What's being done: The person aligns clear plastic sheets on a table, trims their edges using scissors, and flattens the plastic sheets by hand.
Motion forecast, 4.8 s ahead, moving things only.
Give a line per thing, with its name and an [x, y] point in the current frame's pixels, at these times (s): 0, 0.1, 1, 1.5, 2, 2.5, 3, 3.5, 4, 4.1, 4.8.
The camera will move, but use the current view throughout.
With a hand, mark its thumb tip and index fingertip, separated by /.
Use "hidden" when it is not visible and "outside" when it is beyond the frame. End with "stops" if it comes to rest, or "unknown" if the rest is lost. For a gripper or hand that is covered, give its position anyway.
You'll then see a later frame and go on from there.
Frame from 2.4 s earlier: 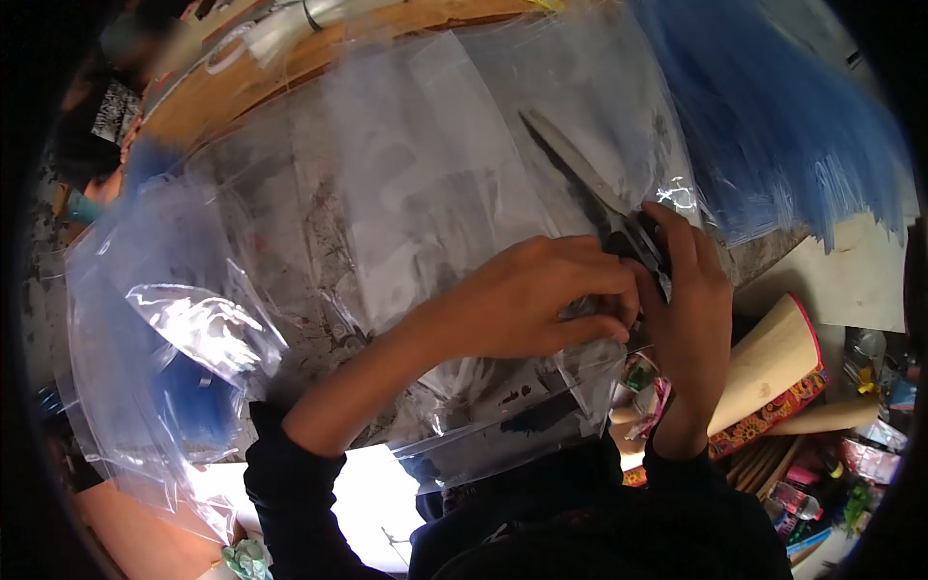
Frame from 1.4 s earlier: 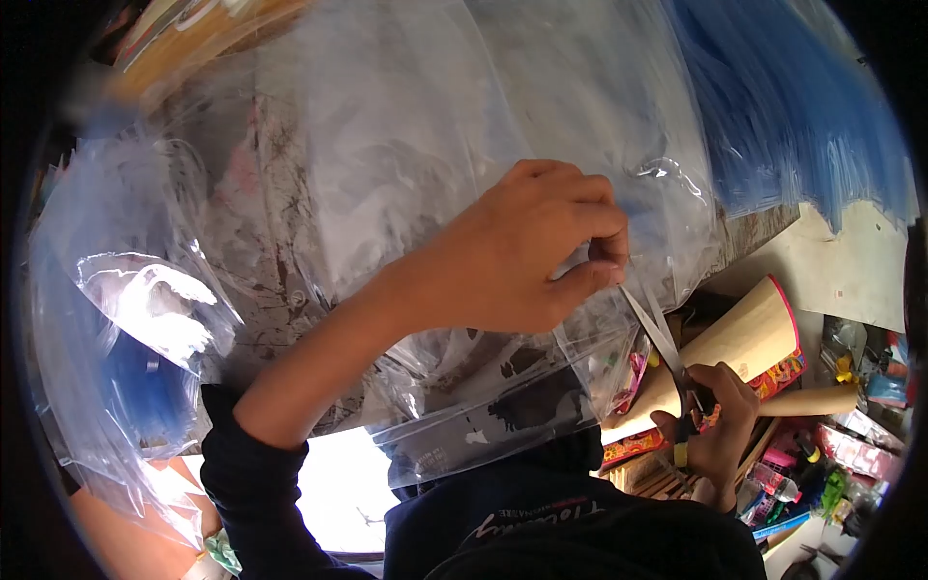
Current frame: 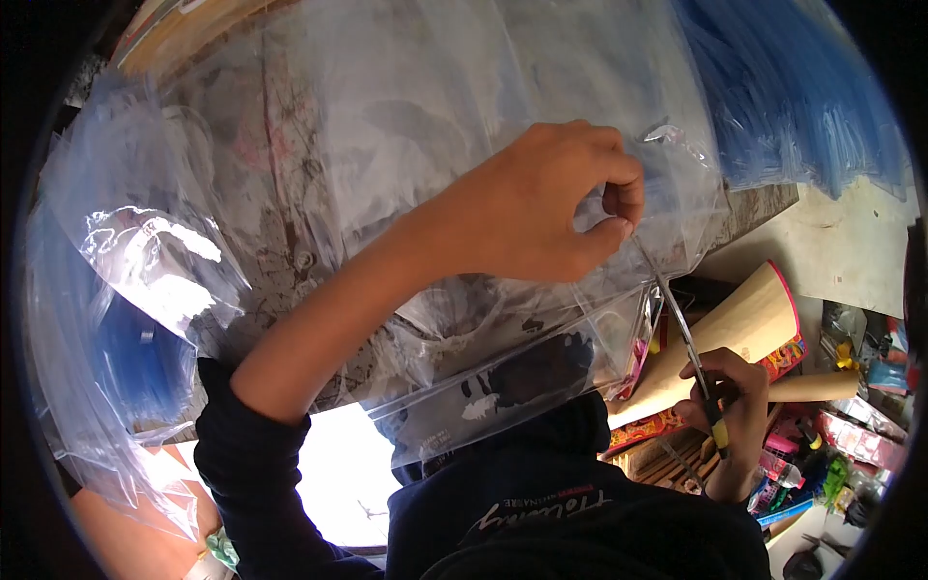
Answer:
clear plastic sheet: [384, 232] [383, 236] [389, 242] [388, 245] [391, 247] [386, 251] stops
left hand: [608, 229]/[617, 217] [607, 233]/[617, 218] [600, 237]/[609, 229] [617, 255]/[617, 236] [634, 249]/[623, 235] [628, 248]/[615, 232] [625, 244]/[611, 231] [626, 238]/[616, 228] [605, 222]/[604, 210] [608, 223]/[607, 209] [614, 217]/[613, 205]
right hand: [668, 408]/[693, 369] [667, 412]/[688, 371] [677, 403]/[705, 364] [683, 419]/[690, 389] [680, 419]/[694, 386] [675, 425]/[688, 386] [668, 420]/[689, 391] [682, 426]/[695, 394] [667, 431]/[687, 388] [665, 426]/[685, 384] [670, 414]/[685, 381]

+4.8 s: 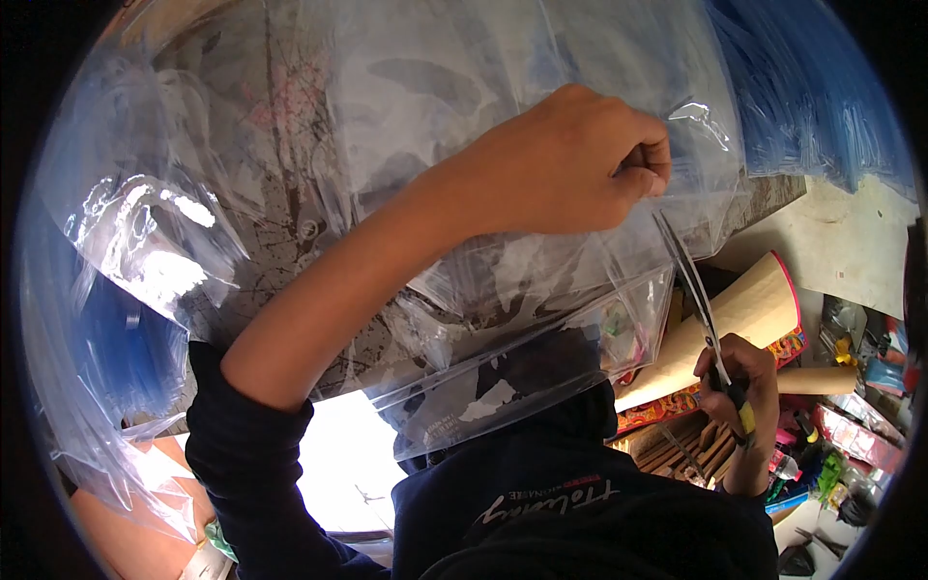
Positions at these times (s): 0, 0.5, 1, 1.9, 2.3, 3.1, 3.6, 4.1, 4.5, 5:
large black-handled scissors: [713, 333] [723, 328] [721, 329] [710, 330] [715, 332] [717, 312] [744, 273] [679, 103] [656, 114] [656, 114]
clear plastic sheet: [397, 220] [402, 219] [398, 220] [395, 221] [394, 221] [388, 219] [381, 207] [353, 142] [350, 137] [361, 135]
right hand: [694, 398]/[705, 365] [703, 397]/[710, 365] [699, 395]/[717, 356] [679, 397]/[701, 365] [698, 408]/[707, 364] [688, 384]/[711, 344] [721, 345]/[743, 285] [717, 143]/[745, 126] [639, 258]/[670, 237] [644, 259]/[664, 256]

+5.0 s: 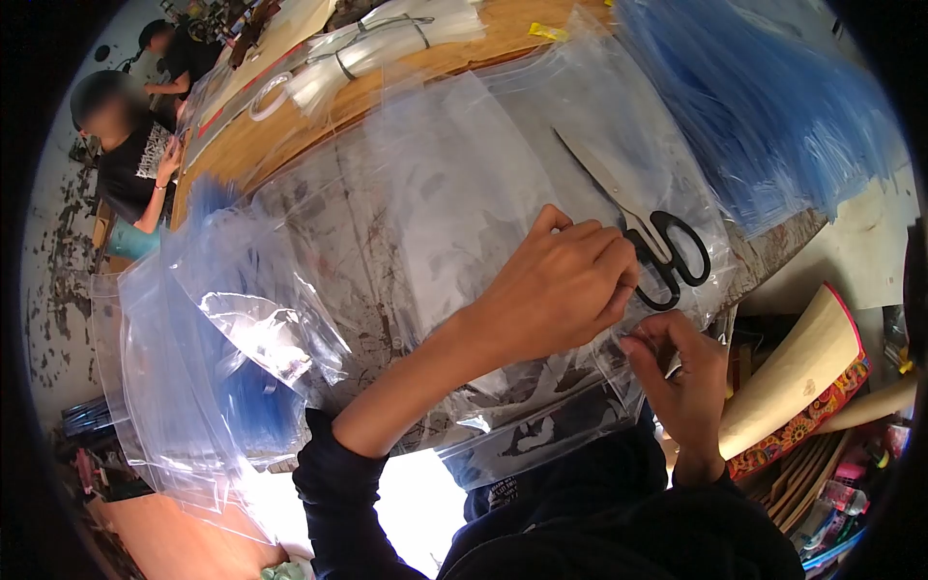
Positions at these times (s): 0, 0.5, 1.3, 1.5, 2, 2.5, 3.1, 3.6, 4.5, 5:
large black-handled scissors: [632, 222] [632, 222] [674, 233] [774, 275] [717, 372] [719, 390] [723, 399] [727, 394] [711, 398] [726, 394]
clear plastic sheet: [420, 290] [435, 302] [449, 308] [452, 308] [453, 297] [454, 297] [455, 299] [458, 300] [456, 305] [456, 308]
left hand: [611, 290]/[616, 280] [442, 109]/[424, 97] [618, 317]/[631, 288] [634, 330]/[637, 313] [626, 305]/[621, 292] [632, 304]/[625, 294] [628, 309]/[623, 303] [629, 303]/[620, 298] stops
right hand: [622, 350]/[641, 344] [640, 367]/[651, 365] [703, 289]/[705, 238] [759, 346]/[777, 295] [732, 414]/[741, 376] [736, 439]/[745, 401] [743, 442]/[753, 406] [743, 438]/[753, 400] [697, 455]/[717, 418] [701, 458]/[722, 419]

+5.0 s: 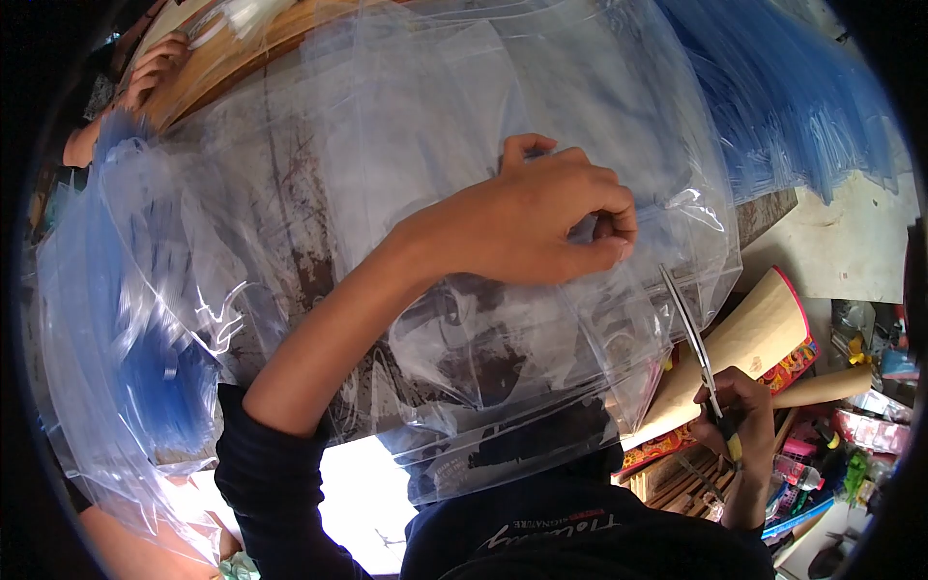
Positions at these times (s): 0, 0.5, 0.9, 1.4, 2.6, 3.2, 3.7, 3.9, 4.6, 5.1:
large black-handled scissors: [705, 368] [690, 366] [686, 367] [707, 362] [684, 354] [768, 346] [780, 259] [770, 247] [762, 235] [753, 236]
clear plastic sheet: [394, 261] [389, 258] [388, 259] [385, 258] [376, 261] [397, 241] [358, 265] stops
left hand: [615, 255]/[605, 250] [617, 244]/[597, 235] [618, 244]/[596, 238] [610, 237]/[600, 235] [598, 215]/[616, 211] [615, 215]/[601, 210] [552, 76]/[546, 99] [557, 78]/[549, 110] [584, 107]/[563, 120] [146, 539]/[178, 520]
right hand: [680, 436]/[699, 394] [674, 433]/[699, 391] [669, 428]/[691, 398] [683, 424]/[701, 389] [668, 405]/[682, 382] [748, 386]/[769, 354] [779, 259]/[780, 248] [770, 239]/[765, 227] [783, 229]/[758, 228] [766, 227]/[771, 222]

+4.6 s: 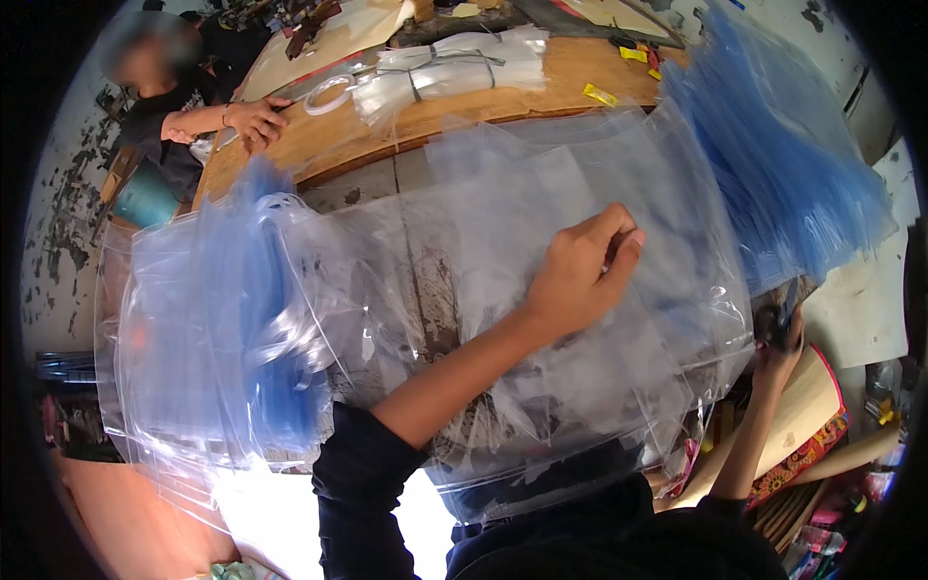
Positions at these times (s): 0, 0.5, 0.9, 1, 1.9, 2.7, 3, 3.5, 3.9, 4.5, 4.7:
large black-handled scissors: [783, 316] [778, 317] [772, 315] [772, 315] [764, 314] stops
clear plastic sheet: [478, 331] [478, 331] [478, 331] [478, 331] [507, 352] [611, 293] [620, 289] [594, 269] [605, 299] [569, 275] [568, 277]
left hand: [636, 238]/[622, 247] [261, 496]/[294, 489] [358, 486]/[372, 501] [375, 493]/[378, 497] [393, 469]/[366, 438] [530, 356]/[471, 315] [493, 344]/[464, 316] [497, 318]/[447, 276] [527, 116]/[496, 72] unknown
right hand: [798, 308]/[780, 310] [787, 308]/[793, 303] [784, 315]/[789, 304] [779, 321]/[788, 303] [685, 385]/[689, 350] [740, 319]/[741, 287] [749, 299]/[750, 269] [714, 270]/[703, 237] [604, 105]/[596, 76] [581, 120]/[607, 93] [581, 126]/[612, 98]

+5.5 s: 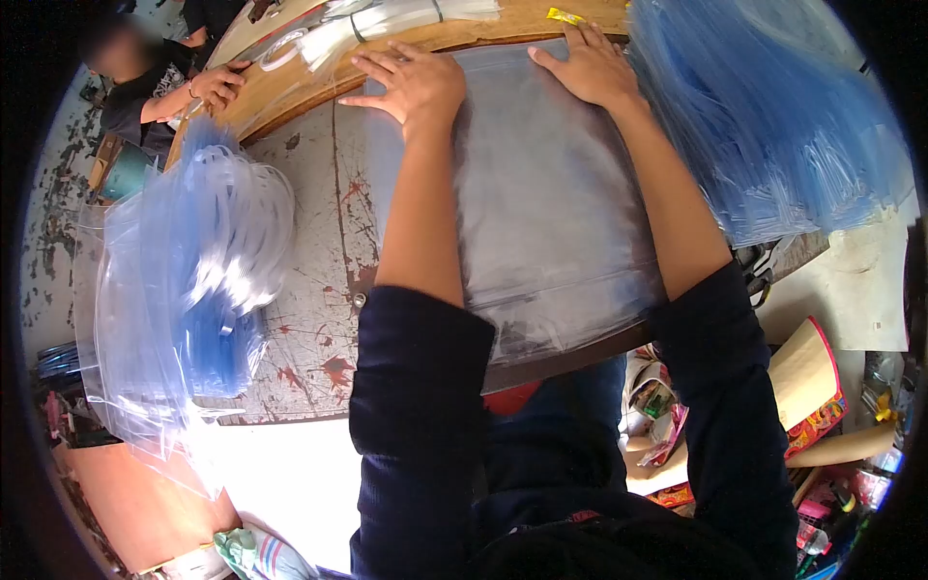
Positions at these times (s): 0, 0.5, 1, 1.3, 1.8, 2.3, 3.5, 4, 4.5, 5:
clear plastic sheet: [529, 203] [518, 205] [518, 205] [518, 205] [518, 205] [518, 205] [518, 205] [502, 215] stops
left hand: [436, 56]/[387, 40] [441, 57]/[390, 38] [443, 56]/[390, 39] [445, 58]/[392, 42] [445, 59]/[398, 40] [565, 119]/[534, 62] [471, 352]/[458, 300] [467, 346]/[453, 324] [466, 358]/[446, 342] [502, 372]/[460, 306]
right hand: [529, 54]/[571, 19] [538, 47]/[574, 20] [538, 47]/[571, 19] [511, 66]/[540, 21] [520, 63]/[539, 30] [529, 63]/[547, 29] stops

